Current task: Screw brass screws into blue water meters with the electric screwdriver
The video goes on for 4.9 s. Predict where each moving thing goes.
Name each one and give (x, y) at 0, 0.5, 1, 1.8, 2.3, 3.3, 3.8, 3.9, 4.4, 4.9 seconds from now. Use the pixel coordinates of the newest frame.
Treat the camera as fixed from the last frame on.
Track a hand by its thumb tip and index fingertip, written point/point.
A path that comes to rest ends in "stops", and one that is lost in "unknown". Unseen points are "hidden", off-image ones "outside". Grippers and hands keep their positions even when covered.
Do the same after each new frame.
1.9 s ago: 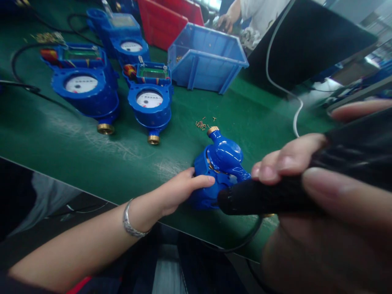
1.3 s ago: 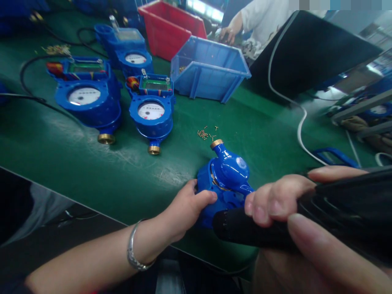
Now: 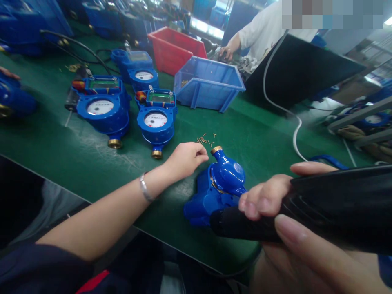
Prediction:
black electric screwdriver: (312, 211) hidden hidden (295, 162) (288, 161) (263, 157) (297, 151) (343, 176) (294, 194) (287, 203)
blue water meter with brass fittings: (219, 189) (219, 189) (222, 198) (215, 194) (215, 195) (214, 190) (216, 196) (223, 200) (238, 200) (221, 181)
small brass screw: (208, 158) (219, 191) hidden hidden hidden hidden hidden hidden hidden hidden
left hand: (206, 155)/(206, 159) (217, 189)/(211, 190) (211, 182)/(203, 174) (215, 202)/(213, 183) (213, 189)/(214, 186) (215, 202)/(218, 185) (215, 204)/(216, 188) (216, 204)/(214, 188) (230, 185)/(215, 154) (279, 236)/(261, 211)

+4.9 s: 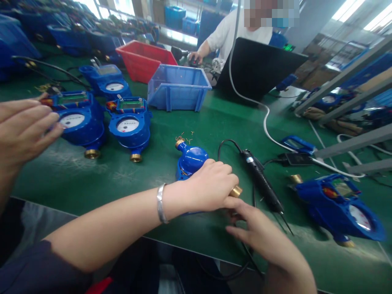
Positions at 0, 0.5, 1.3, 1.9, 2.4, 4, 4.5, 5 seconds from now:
blue water meter with brass fittings: (196, 170) (194, 189) (200, 204) (200, 200) (197, 194) (370, 204) stops
left hand: (243, 205)/(231, 188) (202, 182)/(204, 177) (194, 190)/(200, 183) (164, 146)/(175, 154) (126, 131)/(104, 124) (153, 124)/(134, 108) unknown
right hand: (227, 218)/(219, 202) (210, 200)/(210, 175) (222, 183)/(214, 177) (215, 208)/(210, 169) (191, 179)/(194, 162) (169, 164)/(178, 135) (382, 218)/(390, 215) (343, 206)/(340, 198)

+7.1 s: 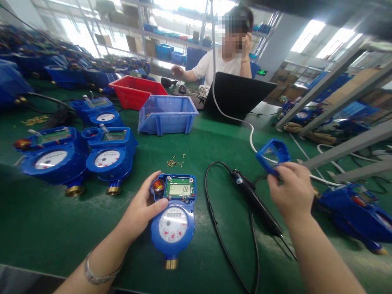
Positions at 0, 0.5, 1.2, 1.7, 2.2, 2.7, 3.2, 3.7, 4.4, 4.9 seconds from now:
blue water meter with brass fittings: (173, 215) (169, 205) (169, 205) (169, 205) (169, 205) (169, 205) (172, 209) (173, 211) (171, 211) (177, 212)
blue meter cover with clear window: (274, 157) (214, 244) (211, 272) (239, 250) (180, 255) (183, 253) (171, 184) (172, 186) (170, 186) (174, 186)
left hand: (169, 195)/(159, 173) (205, 259)/(189, 190) (212, 242)/(204, 199) (187, 224)/(190, 197) (163, 245)/(195, 210) (161, 219)/(169, 212) (166, 207)/(166, 175) (166, 208)/(165, 175) (163, 205)/(163, 174) (169, 188)/(166, 176)
right hand: (272, 173)/(270, 170) (240, 266)/(227, 265) (236, 291)/outside (234, 276)/(255, 278) (192, 280)/(196, 250) (184, 274)/(189, 227) (175, 195)/(173, 168) (175, 196)/(169, 171) (175, 200)/(169, 175) (187, 169)/(186, 168)

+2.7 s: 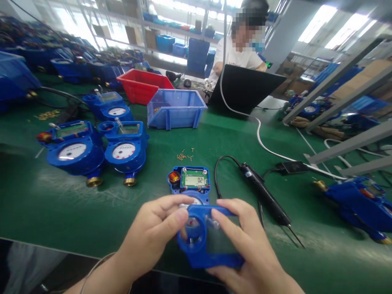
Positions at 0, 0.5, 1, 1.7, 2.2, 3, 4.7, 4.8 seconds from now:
blue water meter with brass fittings: (190, 194) (190, 199) (191, 201) (189, 200) (193, 202) (193, 203) (188, 210) (188, 210)
blue meter cover with clear window: (210, 235) (185, 170) (183, 173) (182, 174) (187, 176) (190, 178) hidden hidden
left hand: (187, 205)/(191, 201) (185, 196)/(181, 168) (185, 197)/(179, 168) (183, 194)/(177, 167) (187, 180)/(181, 168) unknown
right hand: (211, 254)/(214, 213) (193, 186)/(190, 160) (193, 187)/(187, 164) (191, 191)/(185, 168) (201, 162)/(199, 161) (200, 163)/(194, 169) unknown

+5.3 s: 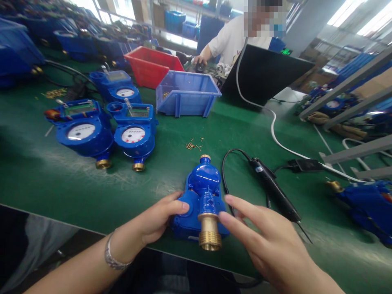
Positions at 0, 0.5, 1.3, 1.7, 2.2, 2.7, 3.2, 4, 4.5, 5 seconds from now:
blue water meter with brass fittings: (202, 203) (207, 203) (182, 178) stops
small brass screw: hidden hidden hidden hidden (211, 158) (195, 171) hidden hidden hidden hidden
left hand: (191, 206)/(199, 197) (197, 204)/(198, 194) (173, 177)/(176, 180) (172, 177)/(175, 180) (173, 176)/(179, 178) (172, 177)/(179, 178) (172, 180)/(179, 179) (172, 182)/(175, 183) stops
right hand: (244, 234)/(224, 221) (211, 207)/(210, 207) (200, 147)/(203, 144) (196, 149)/(199, 147) (208, 154)/(212, 157) (199, 171)/(197, 173) (211, 170)/(209, 164) (206, 175)/(209, 169) (199, 139)/(201, 139) (207, 142)/(206, 143)

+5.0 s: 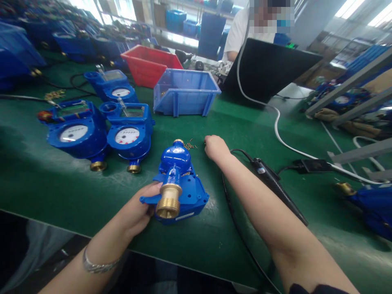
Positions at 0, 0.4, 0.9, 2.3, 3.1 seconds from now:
black electric screwdriver: (277, 189) (277, 189) (277, 189) hidden (288, 156)
blue water meter with brass fittings: (176, 181) (183, 180) (182, 181) (214, 202) (215, 206)
left hand: (168, 188)/(171, 188) (179, 181)/(187, 181) (180, 183)/(186, 184) (208, 200)/(215, 196) (211, 199)/(210, 191)
right hand: (205, 142)/(205, 143) (206, 212)/(206, 217) (190, 205)/(190, 224) unknown

